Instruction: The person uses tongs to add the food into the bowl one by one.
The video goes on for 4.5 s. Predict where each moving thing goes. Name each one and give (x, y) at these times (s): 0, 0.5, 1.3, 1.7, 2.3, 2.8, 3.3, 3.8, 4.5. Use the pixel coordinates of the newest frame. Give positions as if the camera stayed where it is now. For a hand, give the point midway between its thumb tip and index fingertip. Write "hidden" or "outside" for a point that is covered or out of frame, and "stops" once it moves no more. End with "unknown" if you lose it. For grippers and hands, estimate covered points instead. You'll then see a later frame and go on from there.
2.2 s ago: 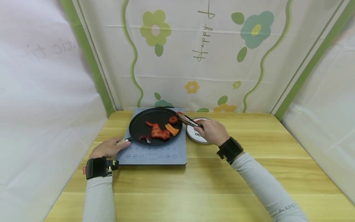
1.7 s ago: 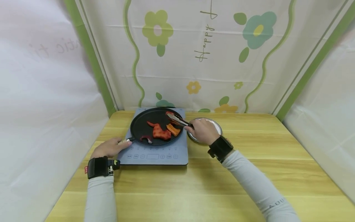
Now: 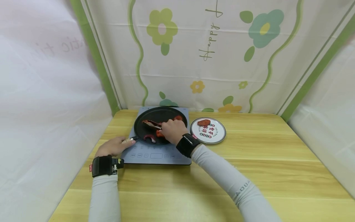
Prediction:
metal tongs: (155, 125) (152, 127) (169, 128) (181, 126) (194, 129) (205, 132) (212, 132) (215, 131) (215, 128)
right hand: (163, 132) (162, 135) (179, 134) (192, 135) (204, 137) (214, 139) (223, 140) (227, 140) (225, 135)

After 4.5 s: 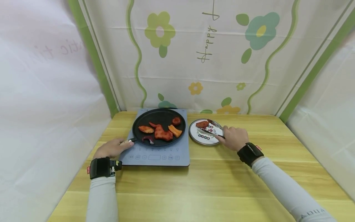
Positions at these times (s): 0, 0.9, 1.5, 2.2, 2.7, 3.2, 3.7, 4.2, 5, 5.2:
metal tongs: (212, 129) (210, 128) (210, 126) (208, 127) (209, 128) (208, 126) (206, 122) (202, 118) (191, 114) (187, 113)
reddish-brown chicken wing piece: (202, 124) (203, 124) (201, 123) (202, 124) (202, 123) (200, 121) (197, 117) (192, 113) (181, 109) (177, 108)
right hand: (223, 137) (219, 134) (221, 135) (217, 136) (218, 136) (218, 134) (216, 131) (212, 127) (201, 122) (197, 121)

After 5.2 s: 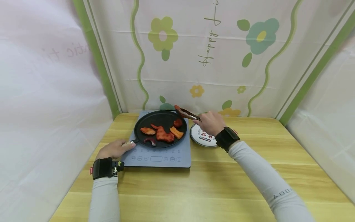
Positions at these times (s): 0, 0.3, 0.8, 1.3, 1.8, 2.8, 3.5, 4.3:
metal tongs: (189, 115) (183, 116) (175, 120) (173, 121) (172, 122) (187, 119) (203, 125) (208, 131)
reddish-brown chicken wing piece: (179, 110) (173, 111) (167, 115) (165, 118) (165, 121) stops
right hand: (199, 123) (193, 123) (185, 127) (183, 128) (183, 129) (196, 126) (211, 134) (217, 139)

